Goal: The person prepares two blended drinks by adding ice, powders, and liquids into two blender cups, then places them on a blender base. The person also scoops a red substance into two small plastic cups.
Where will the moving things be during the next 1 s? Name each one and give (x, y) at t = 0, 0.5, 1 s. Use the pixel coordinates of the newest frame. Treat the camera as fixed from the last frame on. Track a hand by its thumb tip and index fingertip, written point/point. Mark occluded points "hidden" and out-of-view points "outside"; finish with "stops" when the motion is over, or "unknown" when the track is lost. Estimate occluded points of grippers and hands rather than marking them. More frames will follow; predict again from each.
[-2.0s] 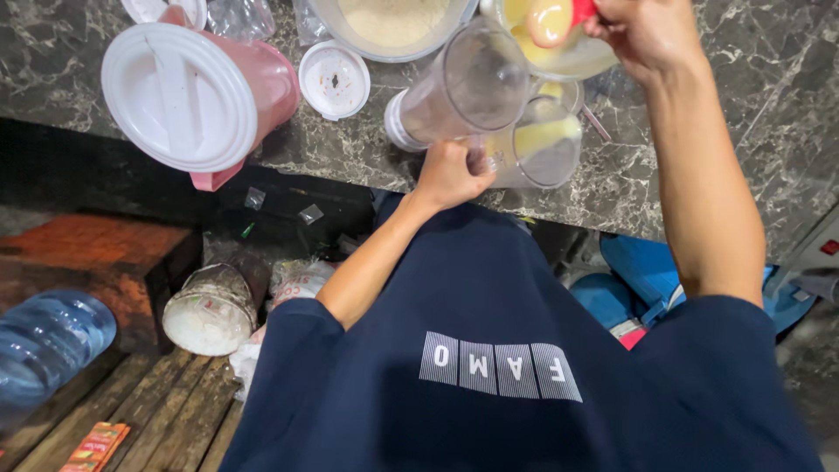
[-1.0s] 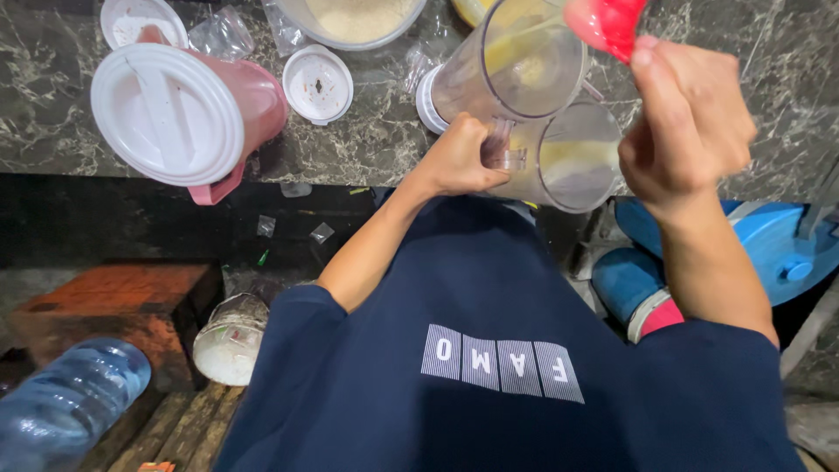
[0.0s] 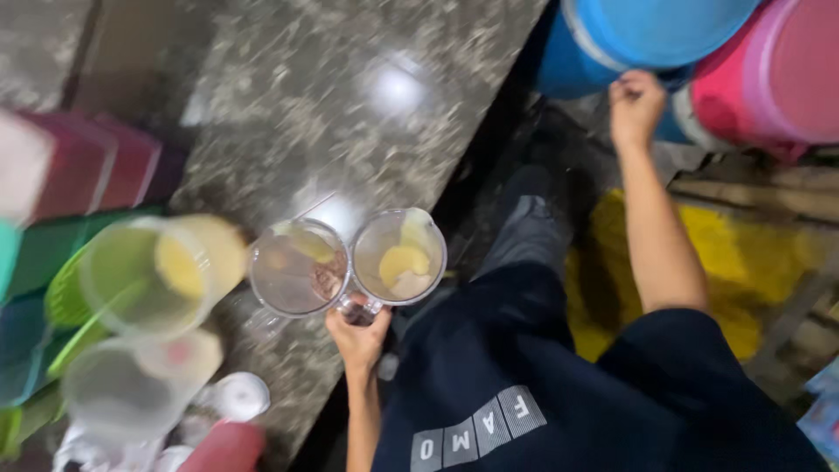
clear blender cup with brown powder: (299, 267) (501, 121) (486, 139)
clear blender cup with pale powder: (397, 256) (604, 125) (575, 122)
small red scoop: (280, 241) (320, 207) (320, 207)
round blue cooler lid: (662, 24) outside outside
left hand: (389, 300)/(374, 305) (593, 170)/(577, 174) (578, 169)/(570, 172)
right hand: (605, 59)/(616, 52) outside outside

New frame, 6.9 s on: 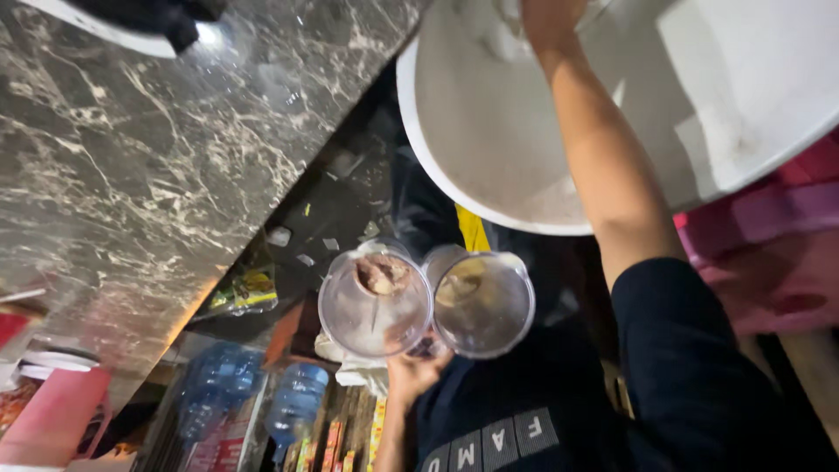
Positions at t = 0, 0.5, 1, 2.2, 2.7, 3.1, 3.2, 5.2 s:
clear blender cup with brown powder: (375, 302) (392, 298) (388, 286) (414, 230) (376, 278) (375, 266) (374, 265) (359, 290)
clear blender cup with pale powder: (480, 302) (493, 296) (486, 291) (502, 293) (471, 281) (475, 269) (474, 267) (450, 269)
left hand: (453, 342)/(436, 331) (465, 342)/(449, 330) (462, 325)/(447, 321) (459, 299)/(452, 290) (450, 317)/(432, 310) (458, 302)/(439, 296) (458, 301)/(439, 295) (433, 305)/(420, 298)

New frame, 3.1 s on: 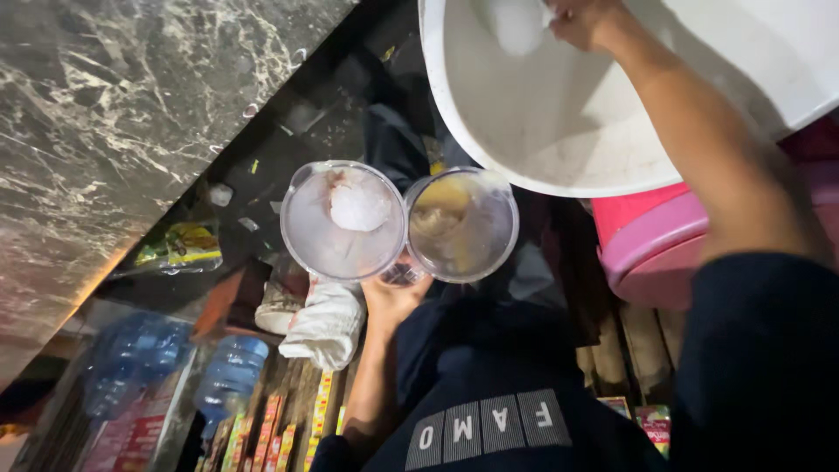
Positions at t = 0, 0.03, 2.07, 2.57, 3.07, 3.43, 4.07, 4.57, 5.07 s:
clear blender cup with brown powder: (343, 220) (343, 219) (322, 248) (326, 226) (328, 209) (325, 211) (206, 328) (187, 409) (86, 399)
clear blender cup with pale powder: (460, 226) (460, 223) (429, 228) (434, 215) (449, 208) (444, 205) (247, 369) (150, 421) (30, 412)
white ice scoop: hidden hidden hidden (519, 32) (506, 170) hidden hidden hidden hidden
left hand: (432, 265)/(412, 258) (432, 263)/(412, 256) (402, 268)/(388, 261) (418, 255)/(400, 255) (434, 237)/(410, 239) (431, 240)/(407, 242) (296, 347)/(290, 348) (202, 392)/(210, 396) (79, 385)/(89, 386)

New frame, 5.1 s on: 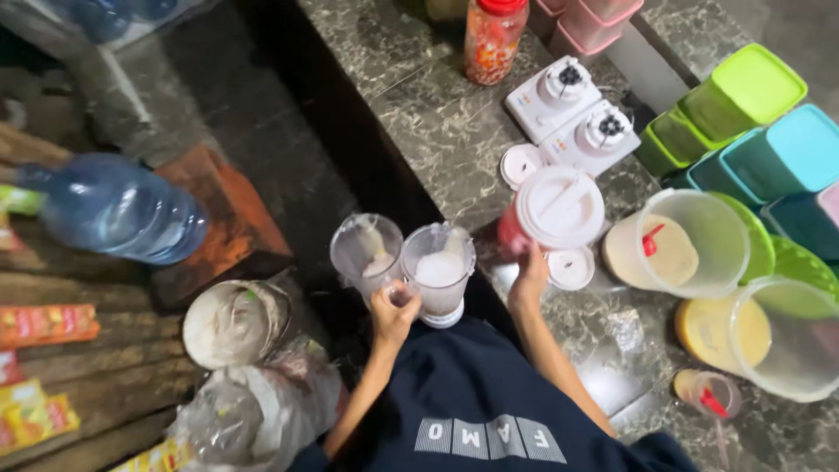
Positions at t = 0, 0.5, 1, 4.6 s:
clear blender cup with brown powder: (367, 252) (450, 155) (486, 193) (532, 221)
clear blender cup with pale powder: (438, 269) (502, 183) (532, 241) hidden
pink pitcher with white lid: (553, 214) (597, 274) (552, 292) (616, 299)
small white blender lid: (523, 165) (523, 165) hidden (531, 180)
left hand: (419, 294)/(412, 300) (471, 210)/(463, 206) (462, 231)/(466, 218) (519, 203)/(531, 156)
right hand: (539, 243)/(526, 239) (632, 337)/(615, 326) (609, 354)/(576, 361) (668, 357)/(640, 364)

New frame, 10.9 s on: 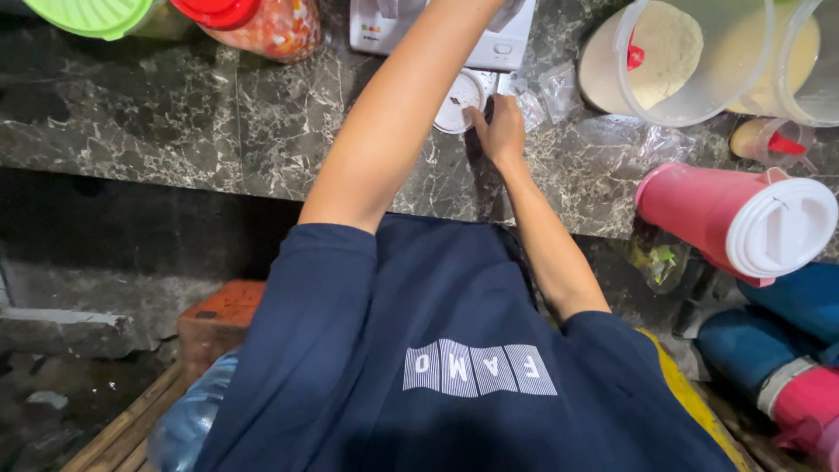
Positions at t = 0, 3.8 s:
clear blender cup with pale powder: (505, 13) outside
small clear plastic cup: (527, 102) (519, 151)
left hand: (513, 12)/(502, 6) (465, 84)/(453, 48)
right hand: (459, 90)/(483, 79) (516, 157)/(518, 132)

